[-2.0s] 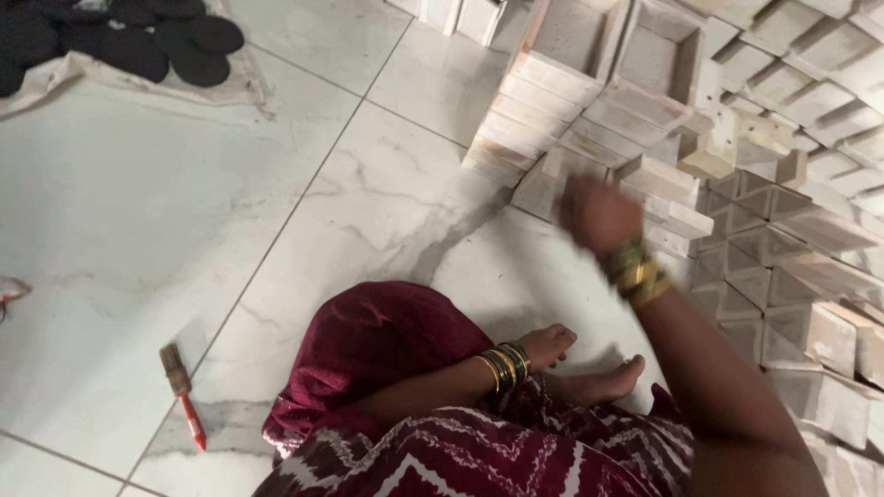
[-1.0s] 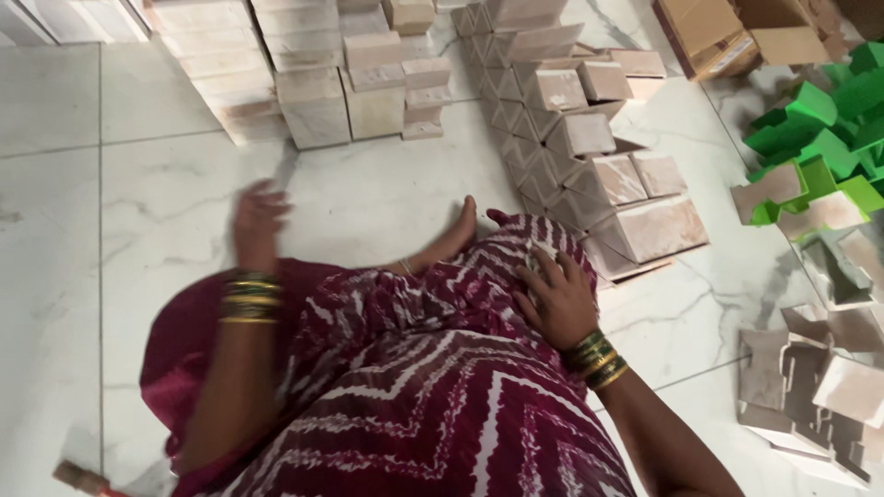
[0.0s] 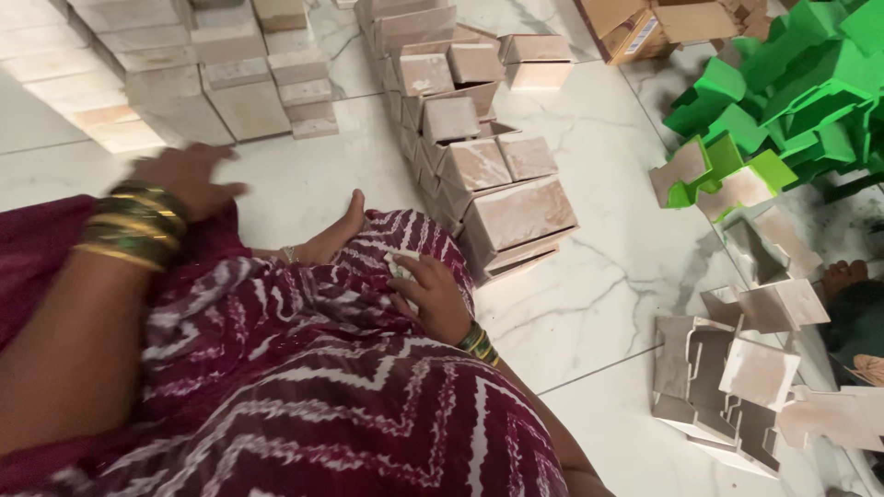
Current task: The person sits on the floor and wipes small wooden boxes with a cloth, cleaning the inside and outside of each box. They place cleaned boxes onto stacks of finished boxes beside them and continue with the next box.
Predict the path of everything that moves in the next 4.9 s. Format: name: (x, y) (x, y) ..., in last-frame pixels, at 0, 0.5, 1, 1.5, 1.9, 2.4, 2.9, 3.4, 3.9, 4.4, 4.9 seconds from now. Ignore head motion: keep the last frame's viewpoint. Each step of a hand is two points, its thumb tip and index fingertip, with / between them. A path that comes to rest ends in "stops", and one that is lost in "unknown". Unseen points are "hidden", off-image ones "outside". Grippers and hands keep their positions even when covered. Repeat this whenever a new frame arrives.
crumpled off-white cloth: (402, 268) (416, 269) (425, 259) (428, 261) (425, 265) (414, 267) (433, 263) hidden hidden hidden hidden
left hand: (239, 192)/(227, 157) (345, 250)/(335, 225) (312, 264)/(296, 245) (309, 262)/(296, 245) (308, 267)/(286, 251) (305, 287)/(303, 262) (338, 255)/(347, 237) (326, 257)/(340, 224) (333, 224)/(361, 233) (336, 176)/(338, 138) (335, 227)/(335, 235)
right hand: (396, 297)/(393, 281) (406, 295)/(407, 280) (416, 279)/(415, 267) (421, 281)/(419, 271) (420, 286)/(418, 275) (406, 287)/(407, 273) (422, 276)/(426, 265) (365, 260)/(357, 241) (363, 243)/(373, 242) (392, 160)/(402, 151) (380, 233)/(377, 234)

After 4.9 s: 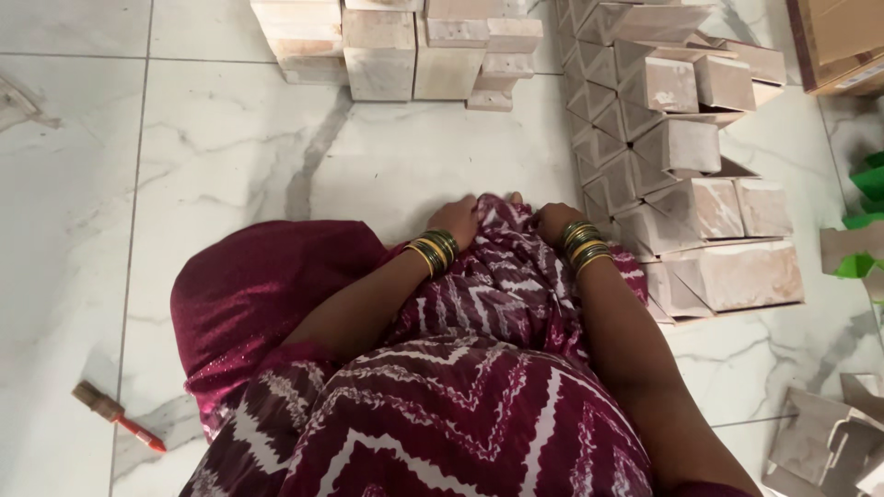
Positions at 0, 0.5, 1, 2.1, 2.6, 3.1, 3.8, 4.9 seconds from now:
small rectangular wooden box: hidden hidden hidden hidden outside outside (424, 157) (423, 173)
crumpled off-white cloth: hidden hidden hidden (476, 167) (422, 29) outside (433, 210) (418, 146)
left hand: (486, 208)/(478, 215) (471, 181)/(477, 171) (514, 215)/(500, 223) (410, 187)/(411, 178) (417, 182)/(420, 174) (395, 177)/(401, 167) (384, 178)/(379, 174) (407, 210)/(391, 175)
right hand: (531, 227)/(522, 225) (533, 175)/(544, 173) (527, 202)/(529, 203) (478, 183)/(472, 156) (430, 41)/(434, 6) outside (438, 222)/(434, 198) (413, 174)/(410, 157)

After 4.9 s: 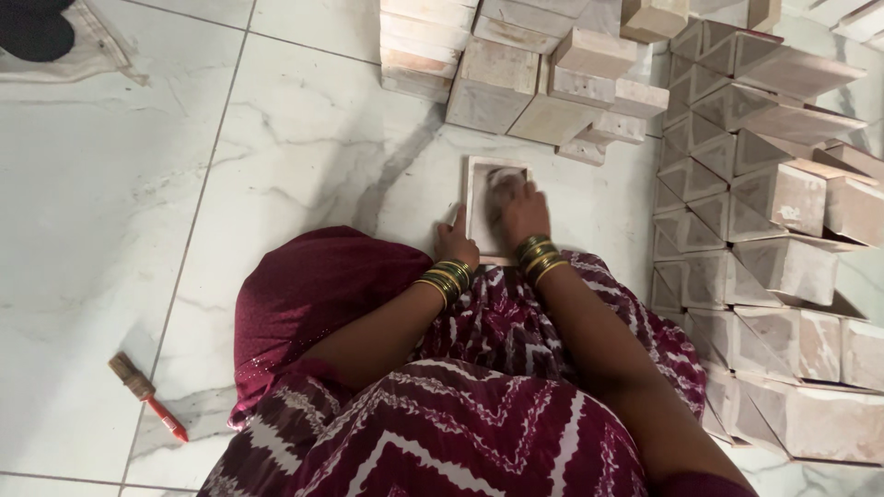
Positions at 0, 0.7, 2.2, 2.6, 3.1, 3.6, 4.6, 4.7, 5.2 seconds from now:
crumpled off-white cloth: (504, 185) (483, 224) (491, 180) (483, 233) (484, 235) (486, 178) (496, 172) (490, 177) (496, 233)
right hand: (492, 212)/(493, 194) (476, 229)/(476, 205) (473, 199)/(469, 166) (478, 228)/(478, 224) (480, 242)/(468, 229) (477, 207)/(471, 172) (490, 186)/(481, 159) (484, 192)/(477, 166) (486, 242)/(488, 242)

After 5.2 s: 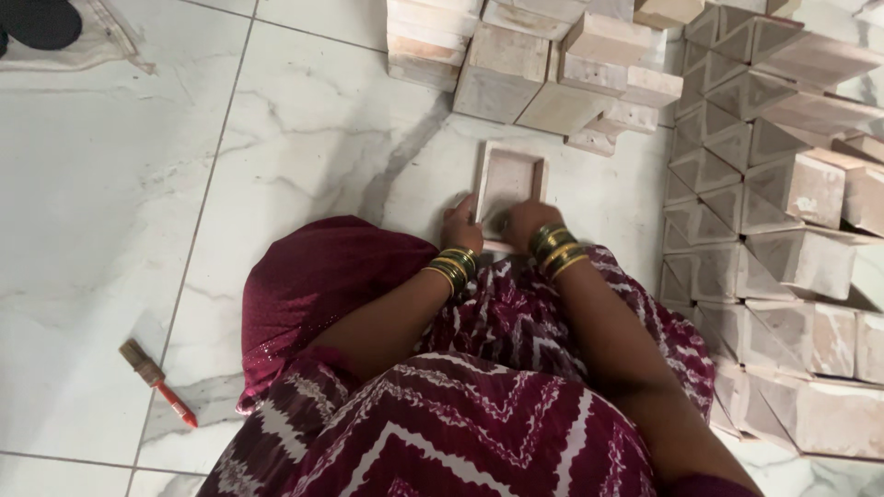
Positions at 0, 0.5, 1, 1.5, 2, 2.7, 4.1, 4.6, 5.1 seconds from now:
small rectangular wooden box: (510, 193) (505, 173) (488, 182) (487, 181) (543, 229) (564, 229) (536, 216) (516, 214) (516, 203)
crumpled off-white cloth: (503, 224) (540, 235) (573, 229) (603, 234) (583, 217) (608, 231) (581, 226) (561, 206) (548, 255)
left hand: (478, 222)/(476, 188) (493, 230)/(496, 191) (486, 253)/(498, 185) (489, 240)/(489, 218) (523, 219)/(511, 231) (525, 203)/(524, 213) (529, 226)/(533, 194) (499, 170)/(482, 212) (473, 145)/(462, 192)
right hand: (493, 233)/(495, 233) (551, 243)/(541, 214) (592, 240)/(601, 207) (609, 233)/(612, 214) (588, 220)/(592, 196) (645, 206)/(622, 192) (588, 233)/(590, 202) (569, 225)/(567, 185) (552, 242)/(547, 216)

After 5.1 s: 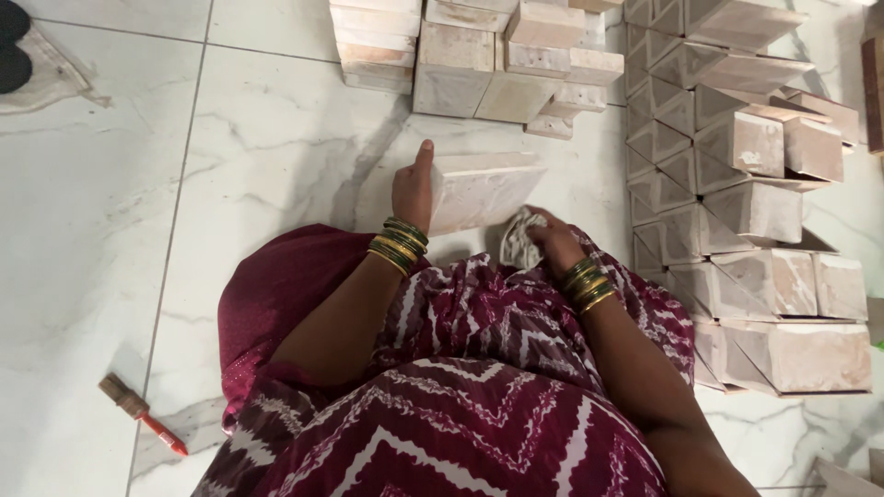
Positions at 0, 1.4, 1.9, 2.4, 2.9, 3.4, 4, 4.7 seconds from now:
small rectangular wooden box: (482, 191) (469, 181) (476, 180) (520, 55) outside outside outside outside
crumpled off-white cloth: (521, 239) (498, 238) (529, 214) (581, 174) hidden hidden (500, 26) (495, 34)
left hand: (433, 139)/(429, 186) (480, 227)/(470, 179) (462, 189)/(438, 174) (445, 182)/(424, 168) (445, 178)/(437, 163) (452, 183)/(448, 170) (458, 183)/(456, 171) (467, 188)/(468, 177)
right hand: (523, 226)/(515, 202) (495, 238)/(497, 222) (488, 237)/(488, 226) (578, 147)/(575, 120) outside outside outside outside

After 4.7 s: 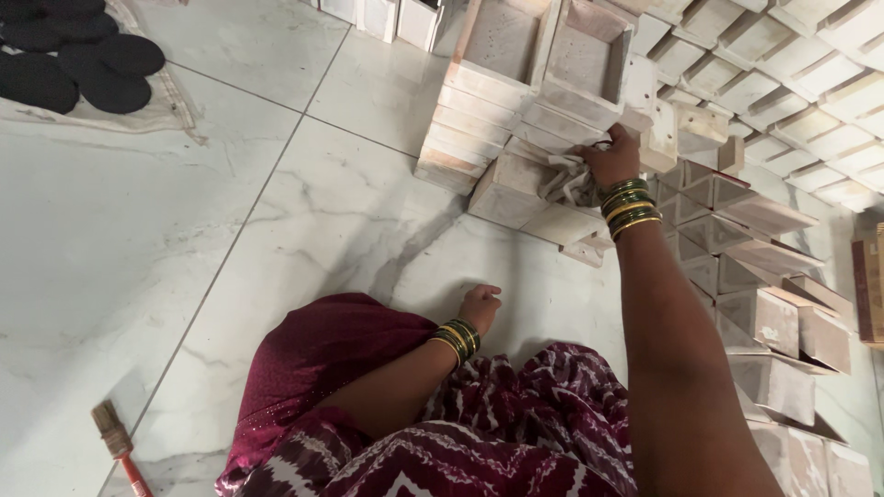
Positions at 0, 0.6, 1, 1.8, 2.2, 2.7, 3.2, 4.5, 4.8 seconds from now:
crumpled off-white cloth: (568, 179) (567, 189) (544, 237) (525, 216) (529, 220) (550, 193) (546, 199) (479, 145) (482, 143)
left hand: (506, 294)/(506, 283) (511, 298)/(513, 288) (512, 302)/(515, 291) (518, 307)/(519, 299) (519, 308)/(521, 301) (523, 311)/(524, 304) (522, 312)/(524, 305) stops
right hand: (563, 136)/(582, 110) (563, 162)/(584, 140) (534, 188)/(555, 168) (527, 164)/(575, 136) (539, 174)/(594, 138) (542, 142)/(561, 139) (545, 145)/(567, 133) (451, 156)/(414, 127) (456, 150)/(419, 127)

